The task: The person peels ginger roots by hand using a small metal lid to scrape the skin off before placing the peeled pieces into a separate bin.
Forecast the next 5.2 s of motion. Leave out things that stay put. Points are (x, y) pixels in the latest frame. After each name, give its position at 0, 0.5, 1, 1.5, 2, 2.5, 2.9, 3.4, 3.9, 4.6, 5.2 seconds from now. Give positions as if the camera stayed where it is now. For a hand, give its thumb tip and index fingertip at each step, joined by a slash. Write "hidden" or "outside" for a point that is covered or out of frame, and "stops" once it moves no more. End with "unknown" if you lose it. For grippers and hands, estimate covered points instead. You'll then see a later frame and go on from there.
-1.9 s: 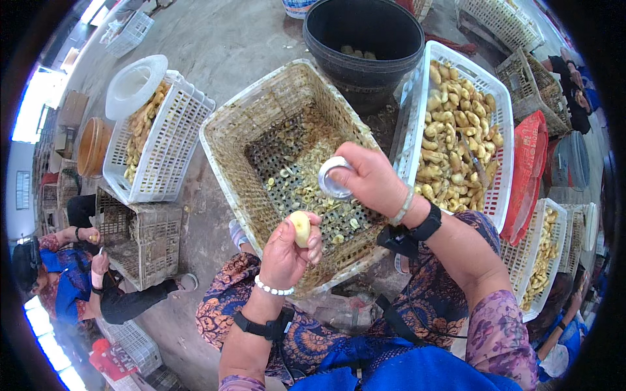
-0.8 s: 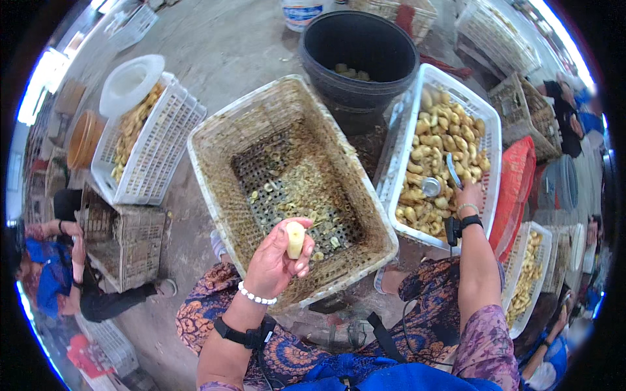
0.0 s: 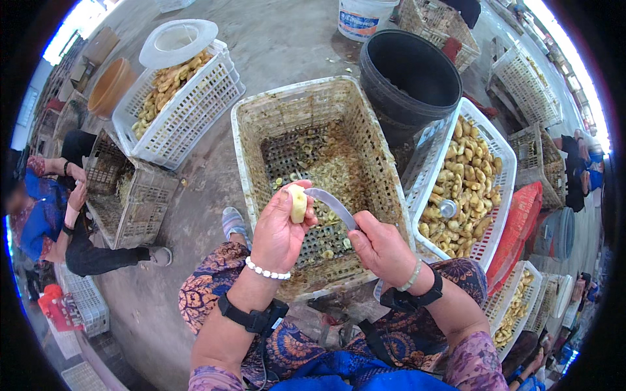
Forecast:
curved knife with wooden handle: (342, 212) (335, 212) (336, 212) (325, 220) (322, 231) (324, 232) (371, 191) (479, 173) (535, 199) (563, 195) (565, 186)
small peeled ginger piece: (297, 203) (294, 203) (293, 203) (288, 202) (288, 199) (291, 200) (298, 204) (343, 177) hidden hidden hidden
left hand: (282, 189)/(306, 183) (279, 189)/(301, 182) (279, 189)/(302, 183) (275, 189)/(292, 181) (278, 195)/(286, 181) (279, 192)/(292, 180) (274, 191)/(305, 182) (345, 170)/(350, 166) (435, 192)/(433, 188) (467, 223)/(475, 217) (474, 232)/(482, 225)
right hand: (351, 236)/(357, 234) (345, 234)/(354, 231) (345, 233)/(355, 229) (331, 237)/(331, 247) (327, 239)/(320, 253) (332, 235)/(324, 252) (375, 202)/(363, 213) (424, 187)/(426, 183) (455, 213)/(475, 197) (515, 201)/(526, 188) (526, 205)/(533, 192)

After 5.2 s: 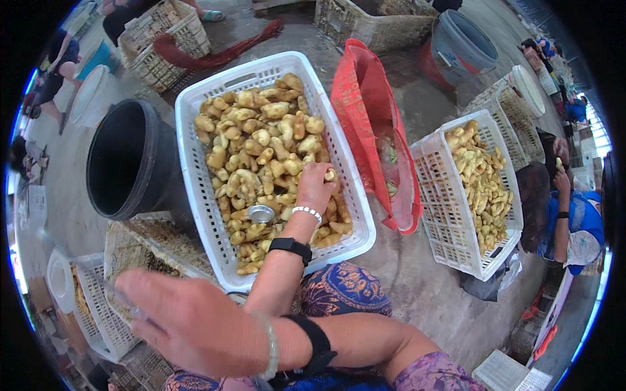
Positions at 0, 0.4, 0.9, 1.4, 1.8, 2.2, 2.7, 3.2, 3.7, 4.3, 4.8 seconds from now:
curved knife with wooden handle: (83, 269) (204, 161) (182, 225) (284, 159) (283, 180) (246, 203) (170, 252) (114, 333) (130, 347) (148, 357) (140, 332)
large knobby ginger root: (329, 176) (207, 263) (161, 344) (147, 340) (145, 346) (146, 341) (128, 342) (143, 348) (138, 358) (142, 357) (152, 366)
left hand: (329, 183)/(330, 166) (193, 268)/(193, 241) (146, 343)/(155, 331) (137, 341)/(139, 329) (136, 346)/(142, 336) (136, 343)/(142, 333) (124, 352)/(119, 328) (153, 360)/(133, 338) (139, 373)/(135, 340) (138, 368)/(140, 342) (148, 374)/(149, 352)
right hand: (142, 321)/(130, 289) (224, 177)/(227, 157) (214, 227)/(201, 205) (288, 168)/(292, 151) (296, 179)/(301, 167) (295, 188)/(299, 172) (181, 244)/(185, 241) (147, 345)/(139, 329) (151, 348)/(140, 332) (169, 346)/(151, 340) (162, 317)/(151, 312)

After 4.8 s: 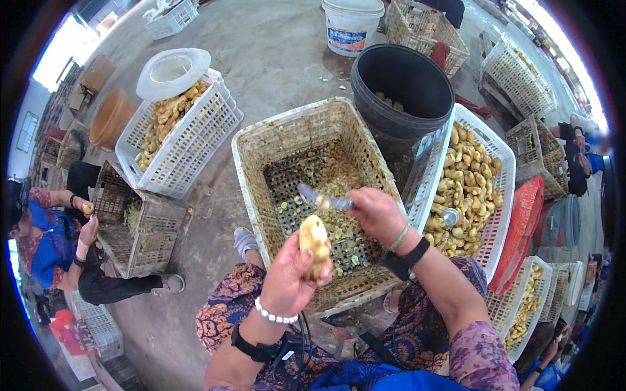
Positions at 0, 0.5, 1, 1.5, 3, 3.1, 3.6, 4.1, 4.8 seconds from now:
small round metal lid: (450, 217) (450, 217) (450, 217) (450, 217) (349, 225) (344, 234) (355, 201) (346, 212) (343, 209)
curved knife with wooden handle: (331, 202) (320, 241) (330, 210) (426, 152) (477, 221) stops
large knobby ginger root: (314, 244) (311, 245) (317, 250) (309, 240) (325, 243) (320, 244) (300, 253) (307, 253) (310, 248)
left hand: (306, 249)/(318, 228) (303, 252)/(311, 231) (309, 258)/(321, 234) (312, 254)/(305, 223) (346, 268)/(337, 220) (340, 270)/(333, 224) (312, 276)/(308, 239) (317, 279)/(316, 243) (321, 272)/(320, 237)
right hand: (349, 212)/(351, 199) (342, 249)/(340, 230) (348, 224)/(354, 213) (426, 172)/(431, 169) (347, 231)/(352, 220) (341, 240)/(348, 227) (352, 203)/(356, 194) (344, 211)/(349, 206) (341, 204)/(346, 203)

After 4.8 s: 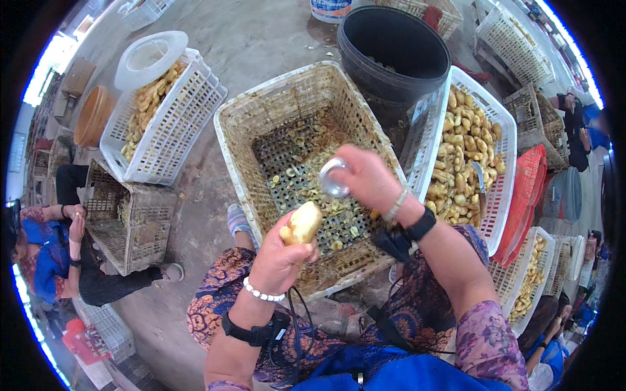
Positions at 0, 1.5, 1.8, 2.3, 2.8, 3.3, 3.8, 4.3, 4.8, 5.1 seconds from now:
small round metal lid: (336, 178) (334, 187) (332, 198) (327, 217) (350, 175) (350, 177) (343, 188) (324, 229) (368, 170) (345, 189)
large knobby ginger root: (302, 224) (303, 223) (303, 223) (303, 223) (312, 225) (317, 230) (307, 223) (310, 211) (307, 218) (311, 217)
left hand: (315, 250)/(313, 210) (283, 209)/(306, 208) (285, 208)/(306, 206) (282, 207)/(302, 203) (295, 209)/(310, 207) (303, 220)/(311, 211) (288, 209)/(306, 200) (290, 204)/(310, 196) (290, 203)/(309, 207) (296, 205)/(311, 207)
right hand: (333, 172)/(338, 171) (334, 187)/(342, 179) (333, 200)/(339, 192) (332, 204)/(341, 195) (343, 175)/(347, 168) (341, 175)/(343, 171) (337, 178)/(337, 176) (323, 231)/(328, 216) (364, 163)/(376, 162) (342, 189)/(352, 183)

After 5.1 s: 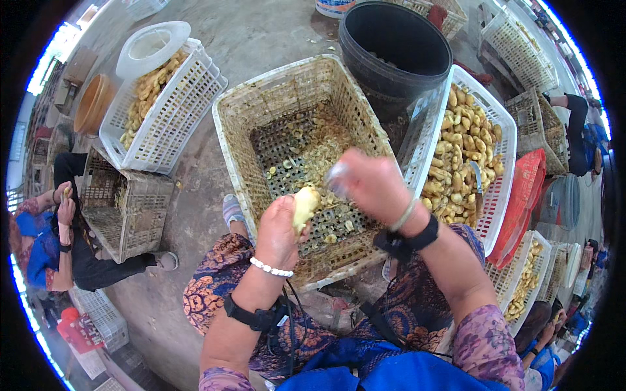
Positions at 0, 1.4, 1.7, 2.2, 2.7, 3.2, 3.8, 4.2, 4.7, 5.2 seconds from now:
small round metal lid: (338, 181) (340, 180) (349, 162) (324, 188) (355, 155) (325, 218) (330, 194) (346, 166) (346, 168) (333, 184)
large knobby ginger root: (304, 208) (315, 217) (312, 224) (310, 221) (310, 223) (310, 215) (312, 228) (310, 227) (310, 226) (300, 211)
left hand: (290, 196)/(305, 198) (327, 245)/(331, 213) (323, 249)/(325, 213) (321, 249)/(318, 210) (315, 251)/(321, 206) (314, 245)/(326, 207) (317, 254)/(319, 213) (310, 250)/(308, 208) (305, 247)/(309, 207) (302, 238)/(309, 199)
right hand: (336, 181)/(346, 175) (339, 173)/(352, 168) (342, 160)/(351, 155) (325, 183)/(336, 177) (345, 157)/(355, 152) (327, 205)/(337, 196) (327, 182)/(332, 175) (337, 163)/(345, 160) (335, 166)/(342, 162) (327, 174)/(327, 176)

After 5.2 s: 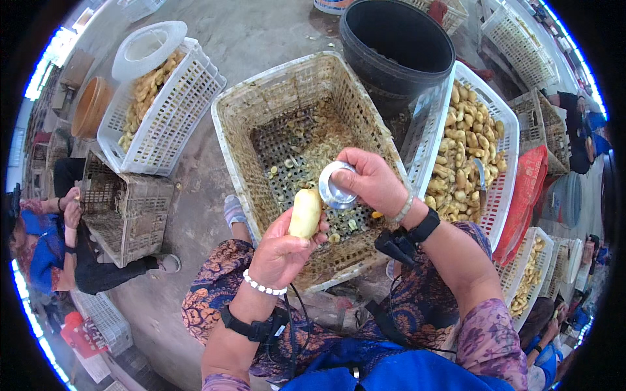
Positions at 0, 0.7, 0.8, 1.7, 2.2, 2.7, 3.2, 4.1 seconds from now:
small round metal lid: (338, 185) (323, 209) (346, 175) (459, 158) (440, 165) (425, 131) (381, 174) (364, 142)
large knobby ginger root: (305, 213) (308, 202) (329, 144) (317, 116) (310, 115) (356, 157) (314, 179) (309, 196)
left hand: (308, 241)/(314, 200) (321, 246)/(318, 194) (316, 240)/(318, 196) (310, 128)/(303, 123) (315, 120)/(307, 118) (353, 173)/(350, 139) (273, 166)/(308, 139) (287, 171)/(317, 165)
right hand: (332, 174)/(333, 177) (327, 194)/(336, 186) (335, 173)/(345, 169) (462, 142)/(460, 147) (441, 152)/(443, 158) (437, 116)/(429, 119) (385, 155)/(378, 161) (358, 139)/(368, 135)

